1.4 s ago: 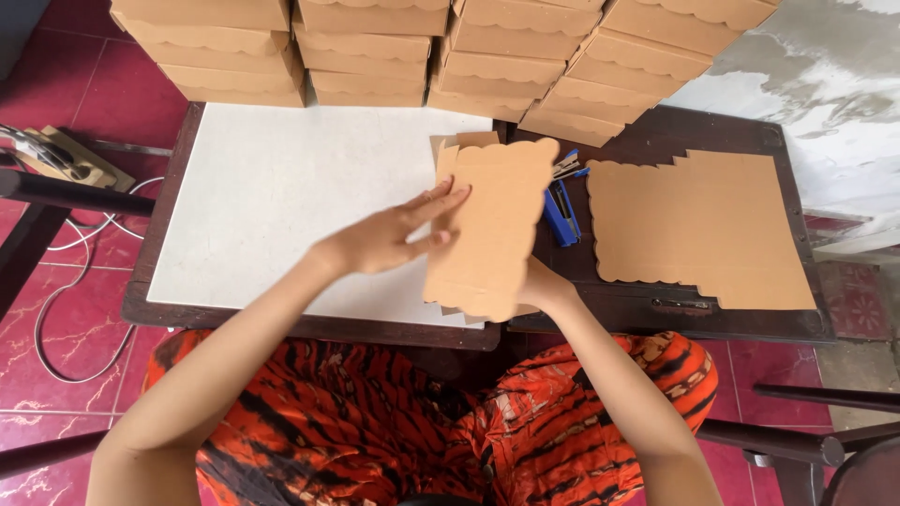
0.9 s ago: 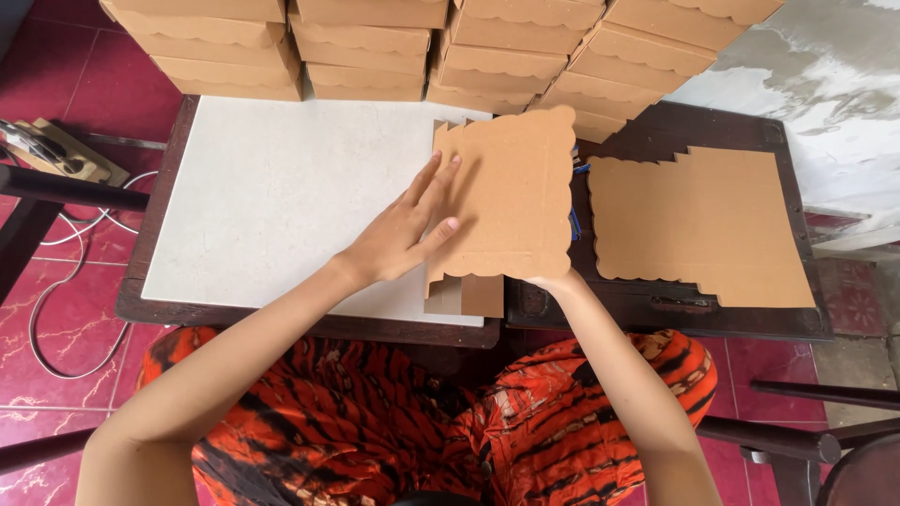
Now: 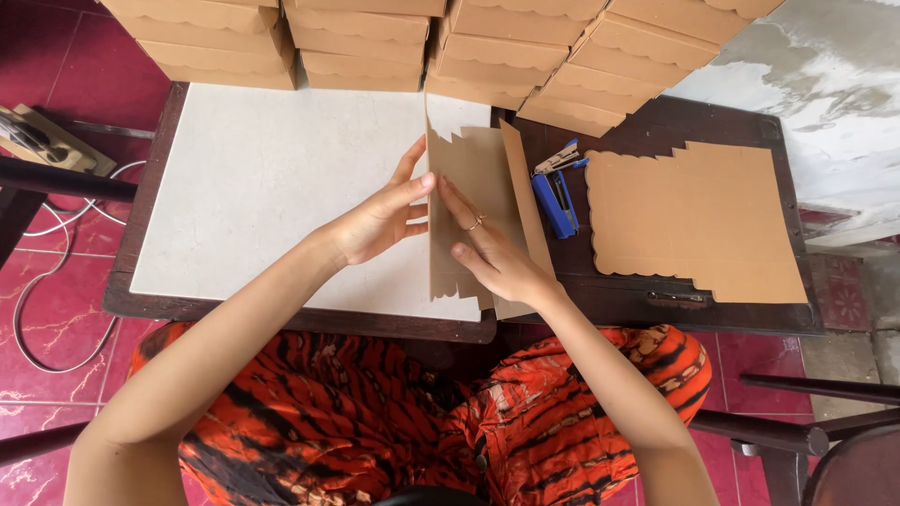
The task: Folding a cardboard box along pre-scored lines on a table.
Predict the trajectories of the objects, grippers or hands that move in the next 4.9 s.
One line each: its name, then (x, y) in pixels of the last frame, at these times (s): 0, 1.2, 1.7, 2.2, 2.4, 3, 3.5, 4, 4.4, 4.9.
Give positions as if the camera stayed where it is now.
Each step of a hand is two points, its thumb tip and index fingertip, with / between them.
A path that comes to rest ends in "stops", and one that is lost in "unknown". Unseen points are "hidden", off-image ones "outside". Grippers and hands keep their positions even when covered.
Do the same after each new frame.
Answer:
brown cardboard box blank with scalloped edges: (478, 208) (469, 208) (457, 200) (453, 192) (450, 194) (434, 209) (432, 212) (437, 210) stops
left hand: (442, 172)/(430, 135) (452, 205)/(394, 160) (408, 185)/(411, 150) (397, 151)/(401, 147) (387, 146)/(384, 145) (386, 198)/(351, 155) (369, 215)/(354, 193) (359, 260)/(375, 184) (357, 270)/(370, 170) (357, 223)/(362, 146)
right hand: (452, 245)/(439, 186) (430, 232)/(427, 217) (420, 242)/(415, 200) (423, 239)/(419, 193) (422, 242)/(420, 192) (410, 259)/(397, 235) (406, 264)/(386, 232) (386, 284)/(362, 245) (373, 282)/(350, 245) (374, 284)/(352, 249)

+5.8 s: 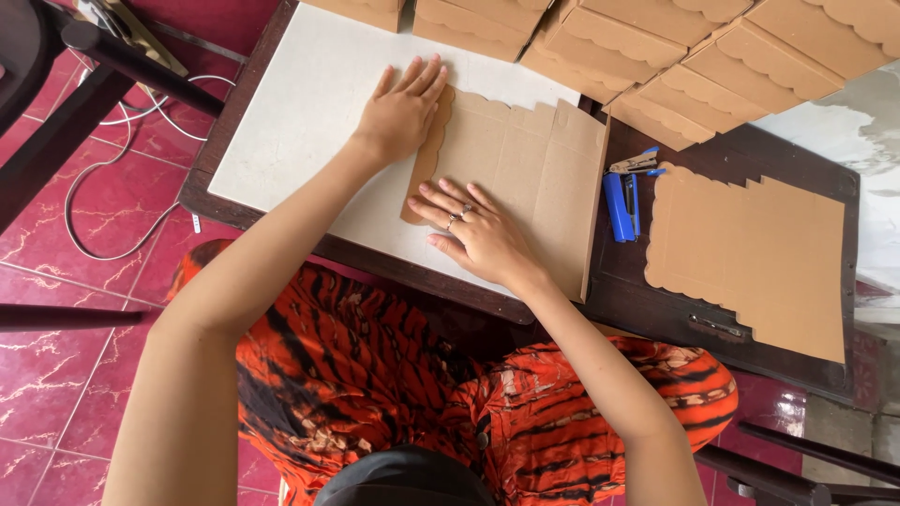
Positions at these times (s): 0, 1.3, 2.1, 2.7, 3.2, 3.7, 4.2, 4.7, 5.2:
brown cardboard box blank with scalloped edges: (509, 180) (511, 181) (511, 183) (513, 184) (515, 184) (514, 181) (511, 184) (507, 181) (487, 172)
left hand: (433, 103)/(445, 69) (401, 248)/(409, 223) (421, 174)/(432, 139) (428, 133)/(444, 95) (433, 183)/(431, 152) (448, 189)/(419, 204) (436, 175)/(429, 118) (418, 152)/(419, 119) (408, 138)/(425, 136)
right hand: (429, 238)/(412, 201) (434, 228)/(416, 206) (436, 229)/(417, 208) (445, 227)/(421, 202) (437, 230)/(423, 215) (439, 230)/(431, 219) (447, 217)/(435, 187) (455, 217)/(445, 183) (474, 202)/(473, 167)

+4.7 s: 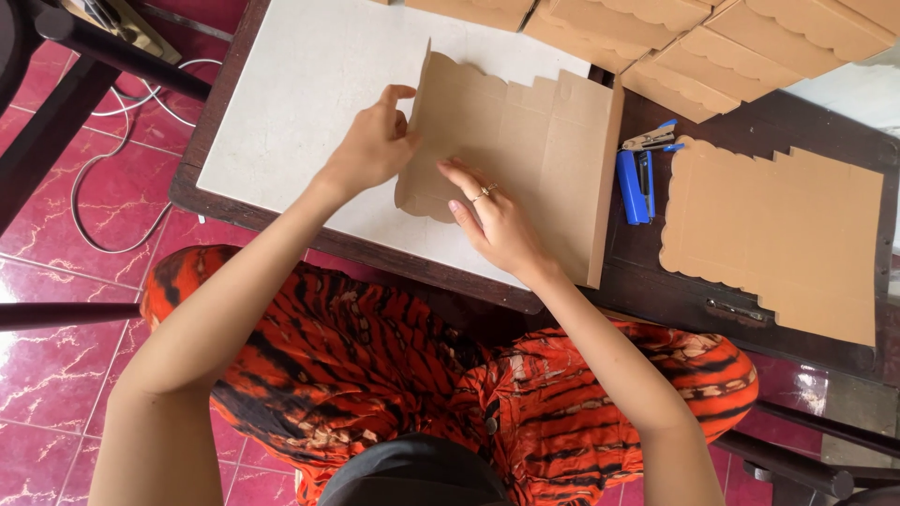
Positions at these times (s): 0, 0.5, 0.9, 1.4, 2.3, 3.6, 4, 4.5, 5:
brown cardboard box blank with scalloped edges: (509, 162) (487, 153) (506, 156) (526, 154) (528, 165) stops
left hand: (413, 133)/(414, 97) (399, 120)/(417, 117) (401, 99)/(470, 136) (517, 259)/(507, 143) (498, 188)/(494, 132) (477, 213)/(474, 175) (488, 229)/(471, 194) (488, 172)/(470, 139) (487, 131)/(469, 98)
right hand: (455, 203)/(443, 167) (475, 186)/(473, 147) (486, 188)/(470, 151) (489, 203)/(480, 175) (502, 257)/(510, 262) (487, 176)/(484, 130) stops

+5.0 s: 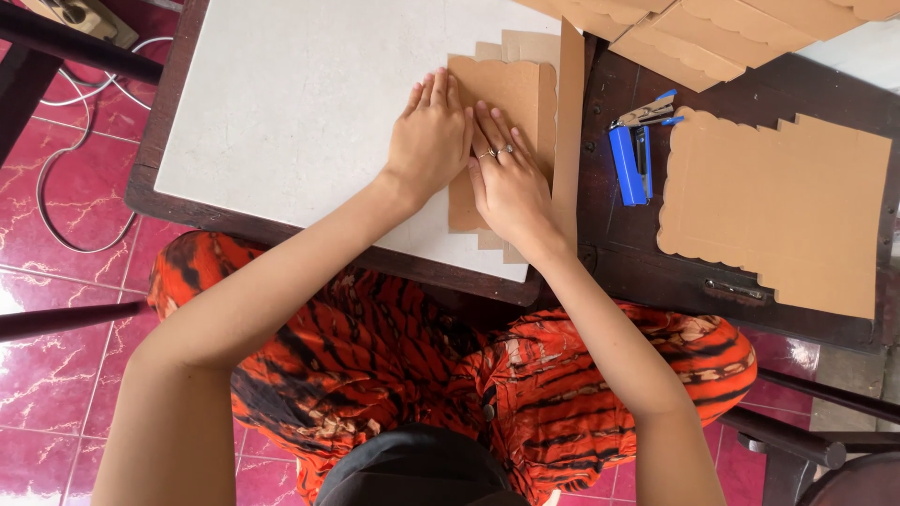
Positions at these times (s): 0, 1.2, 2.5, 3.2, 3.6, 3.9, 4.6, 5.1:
left hand: (470, 110)/(450, 74) (459, 218)/(454, 202) (451, 166)/(453, 131) (452, 110)/(449, 72) (443, 151)/(445, 112) (442, 187)/(451, 154) (449, 219)/(447, 213) (467, 242)/(466, 161)
right hand: (470, 160)/(470, 114) (472, 163)/(466, 116) (469, 162)/(466, 116) (471, 159)/(467, 115) (470, 161)/(468, 115) (469, 161)/(468, 115) (472, 162)/(468, 116) (489, 149)/(490, 103)

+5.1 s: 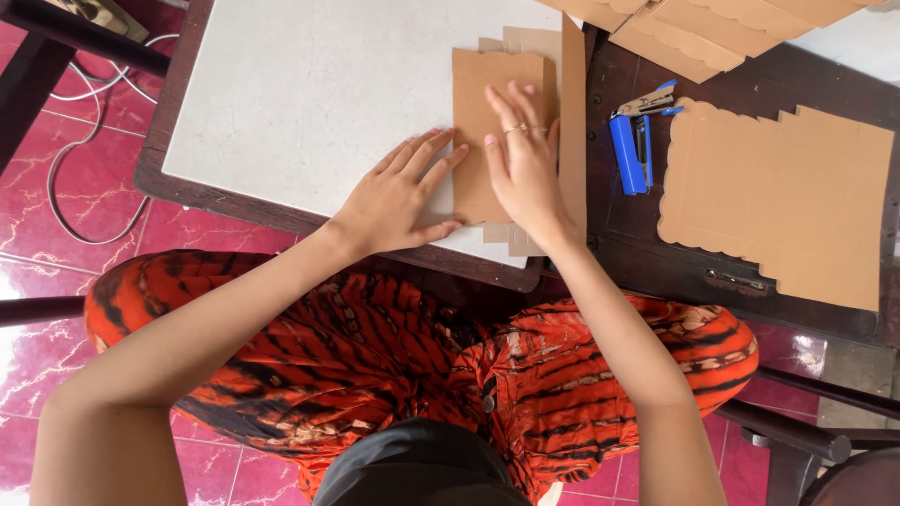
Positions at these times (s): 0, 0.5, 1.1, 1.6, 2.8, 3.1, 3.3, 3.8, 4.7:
brown cardboard box blank with scalloped edges: (516, 138) (520, 138) (502, 141) (488, 154) (516, 132) (526, 136) (526, 139) (502, 143) (509, 154)
left hand: (466, 226)/(466, 146) (481, 238)/(473, 139) (474, 181)/(441, 85) (396, 123)/(405, 78) (373, 64)/(435, 75) (462, 166)/(475, 100) (494, 198)/(497, 113) (480, 167)/(476, 92) (484, 179)/(493, 123)
right hand: (488, 135)/(490, 89) (507, 135)/(539, 77) (535, 112)/(525, 61) (448, 178)/(430, 134) (495, 170)/(482, 131) (507, 155)/(495, 117) (519, 146)/(508, 109) (561, 109)/(552, 72) (496, 175)/(483, 129)

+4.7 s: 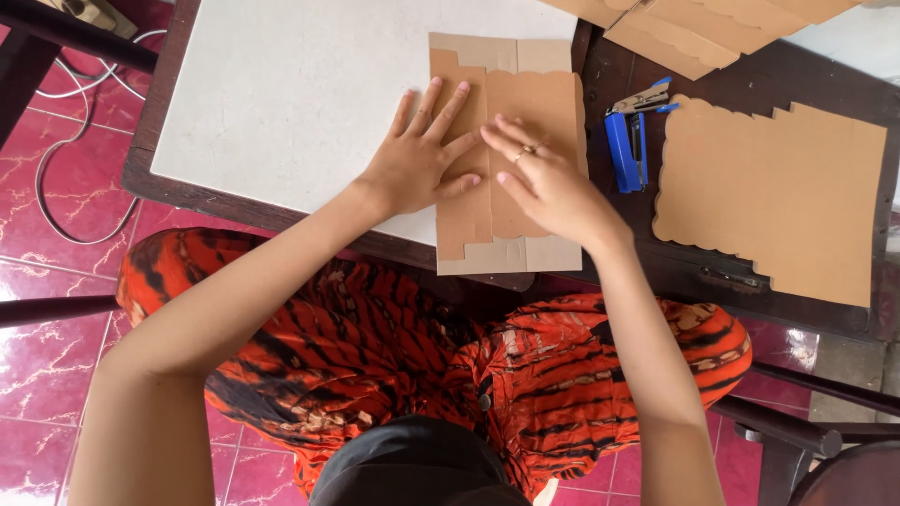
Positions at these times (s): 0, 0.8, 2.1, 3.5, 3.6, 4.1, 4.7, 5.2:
brown cardboard box blank with scalloped edges: (508, 155) (504, 153) (500, 155) (506, 152) (505, 153) (507, 150) (535, 151) (504, 183)
left hand: (482, 180)/(492, 123) (450, 208)/(446, 81) (455, 306)/(449, 221) (441, 144)/(476, 106) (454, 158)/(478, 112) (475, 160)/(495, 108) (510, 147)/(506, 72) (444, 51)/(448, 61)
right hand: (495, 176)/(481, 130) (471, 186)/(455, 138) (461, 189)/(454, 134) (572, 149)/(582, 146) (570, 145)/(578, 134) (571, 145)/(581, 121) (638, 89)/(599, 66) (465, 193)/(450, 145)

